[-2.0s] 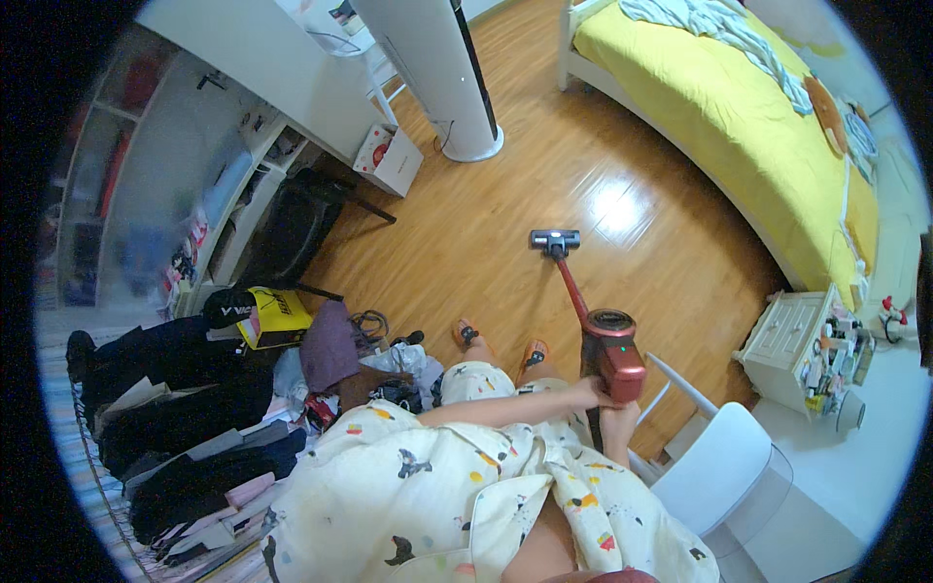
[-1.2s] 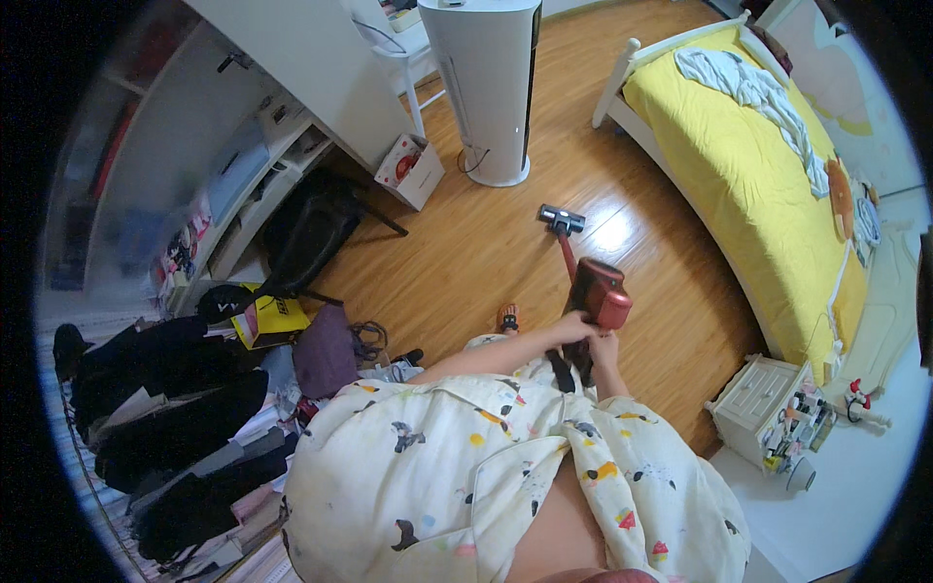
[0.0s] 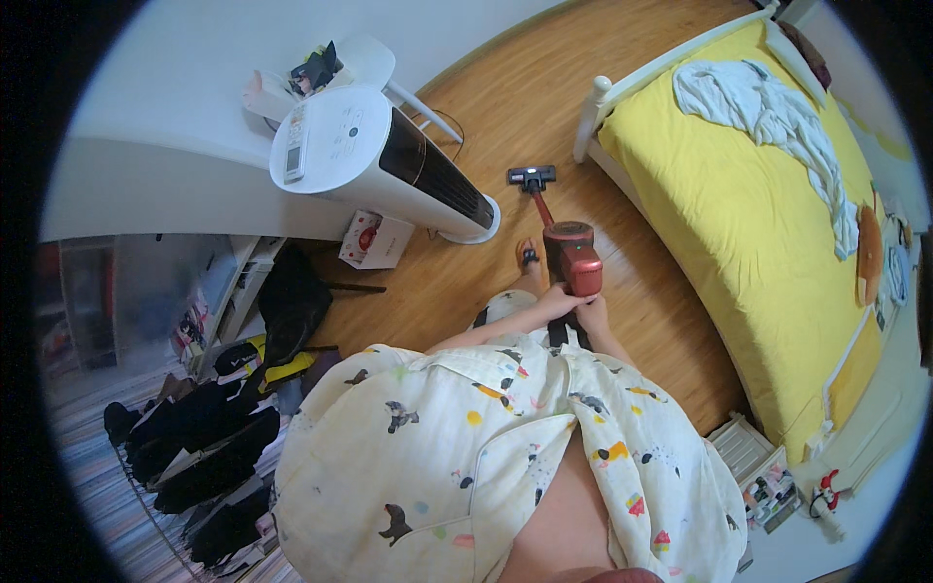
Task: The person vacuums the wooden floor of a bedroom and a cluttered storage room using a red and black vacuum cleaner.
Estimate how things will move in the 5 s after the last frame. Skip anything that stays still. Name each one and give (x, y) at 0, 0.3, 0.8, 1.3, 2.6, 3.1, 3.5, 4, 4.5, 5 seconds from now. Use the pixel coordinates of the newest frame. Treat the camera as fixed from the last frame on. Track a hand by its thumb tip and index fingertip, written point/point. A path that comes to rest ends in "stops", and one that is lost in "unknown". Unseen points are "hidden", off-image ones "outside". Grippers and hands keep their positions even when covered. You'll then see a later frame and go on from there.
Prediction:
red and black stick vacuum cleaner: (570, 246) (562, 190) (569, 135) (580, 103) (600, 110) (548, 128) (563, 122) (563, 94) (584, 116) (555, 133)
left hand: (596, 296)/(591, 285) (588, 231)/(583, 225) (581, 169)/(581, 170) (589, 139)/(585, 145) (606, 150)/(603, 149) (559, 164)/(558, 162) (573, 165)/(569, 162) (579, 128)/(576, 134) (591, 158)/(592, 159) (561, 164)/(563, 166)
right hand: (577, 298)/(577, 286) (571, 239)/(572, 230) (560, 172)/(559, 168) (559, 145)/(569, 134) (579, 155)/(594, 149) (536, 179)/(553, 171) (550, 171)/(566, 154) (552, 141)/(568, 132) (570, 165)/(590, 155) (542, 186)/(551, 174)

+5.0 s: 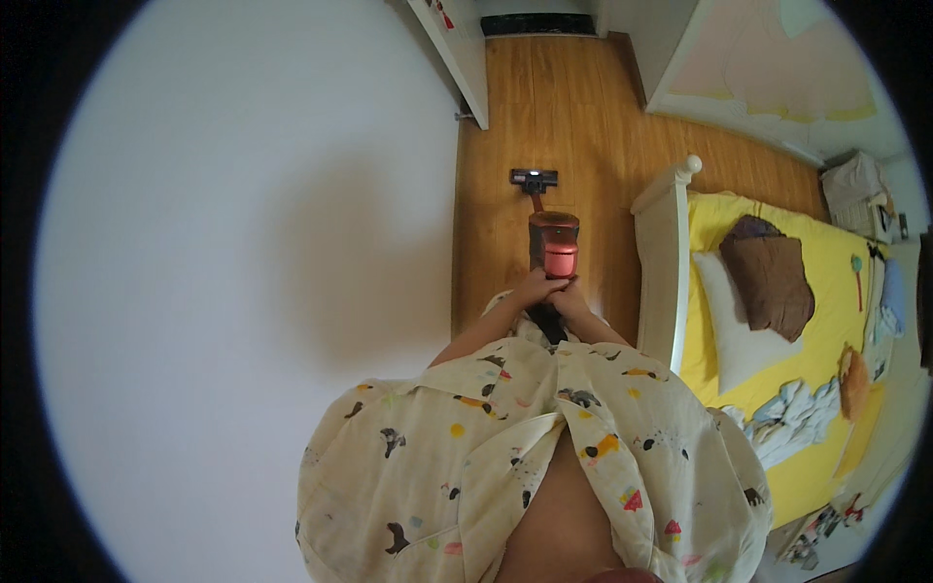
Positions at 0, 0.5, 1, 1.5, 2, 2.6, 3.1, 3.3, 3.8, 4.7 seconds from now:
red and black stick vacuum cleaner: (554, 233) (546, 238) (551, 226) (560, 240) (543, 232) (543, 234) (577, 224) (587, 232) (580, 282) outside
left hand: (565, 280)/(566, 273) (562, 293)/(558, 279) (568, 276)/(564, 263) (580, 283)/(574, 269) (560, 282)/(552, 275) (558, 283)/(553, 272) (592, 285)/(584, 272) (607, 284)/(592, 275) (422, 278)/(431, 270) unknown
right hand: (547, 292)/(554, 276) (536, 297)/(557, 268) (543, 284)/(558, 261) (557, 299)/(566, 269) (537, 294)/(547, 264) (536, 290)/(545, 265) (565, 279)/(576, 251) (581, 281)/(602, 255) (573, 323)/(586, 307) outside

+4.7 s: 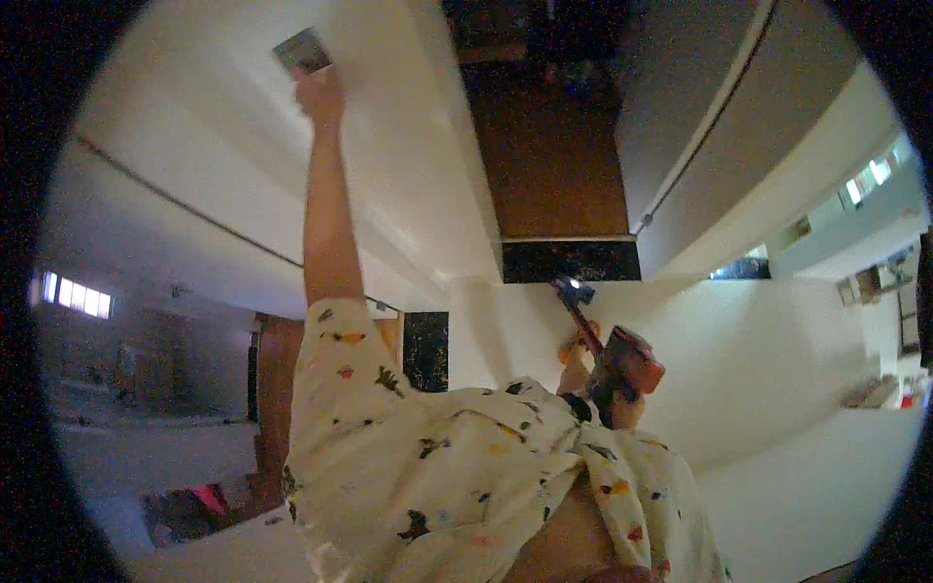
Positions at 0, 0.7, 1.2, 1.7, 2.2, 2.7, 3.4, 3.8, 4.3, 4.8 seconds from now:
red and black stick vacuum cleaner: (624, 361) (656, 305) (559, 293) (503, 124) (527, 74) (581, 13) outside outside outside outside
left hand: (332, 71)/(303, 68) (624, 299)/(618, 293) (567, 342)/(570, 340) (510, 139)/(516, 140) (534, 84)/(537, 84) (591, 18)/(593, 22) outside outside outside outside
right hand: (619, 388)/(627, 384) (653, 342)/(659, 336) (564, 335)/(572, 325) (512, 129)/(513, 124) (534, 78)/(536, 75) (590, 18)/(592, 19) outside outside outside outside

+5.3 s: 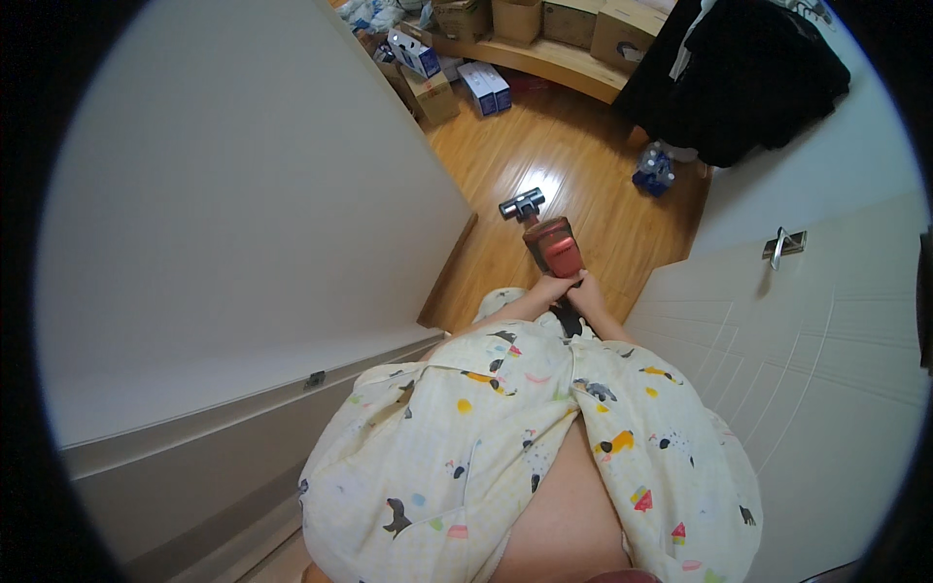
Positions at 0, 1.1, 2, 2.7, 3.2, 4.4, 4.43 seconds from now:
red and black stick vacuum cleaner: (551, 240) (279, 222) outside (237, 13) outside (198, 60) (197, 60)
left hand: (581, 269)/(578, 270) (292, 230)/(304, 233) outside outside outside (202, 50)/(204, 54) (201, 51)/(203, 54)
right hand: (566, 284)/(566, 275) (295, 245)/(302, 243) outside (250, 1)/(253, 5) outside (201, 57)/(202, 58) (201, 58)/(201, 59)

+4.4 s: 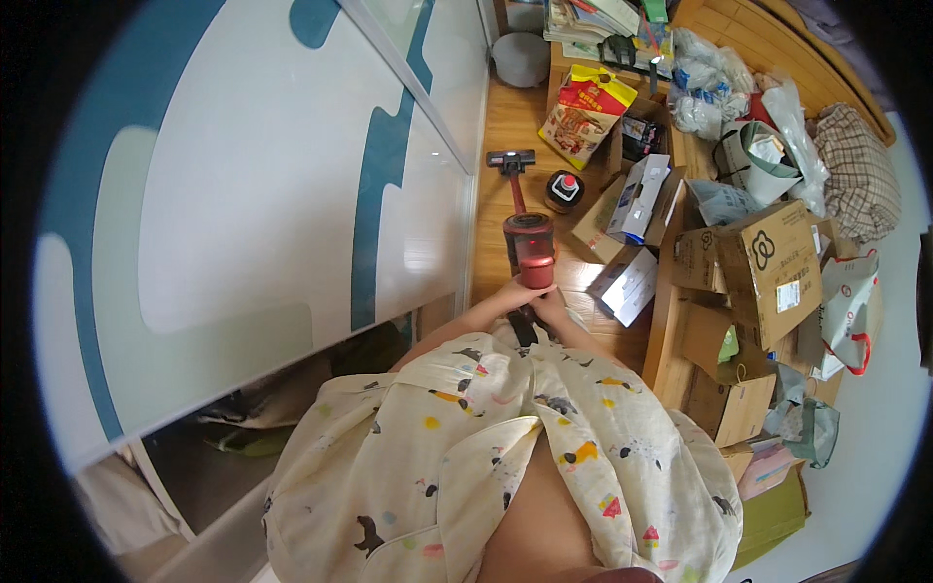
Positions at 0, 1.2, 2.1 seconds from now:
red and black stick vacuum cleaner: (529, 238) (606, 84) (607, 571)
left hand: (554, 290)/(549, 278) (632, 111)/(623, 113) outside/(613, 577)
right hand: (525, 294)/(530, 279) (605, 120)/(607, 115) (599, 578)/(599, 575)

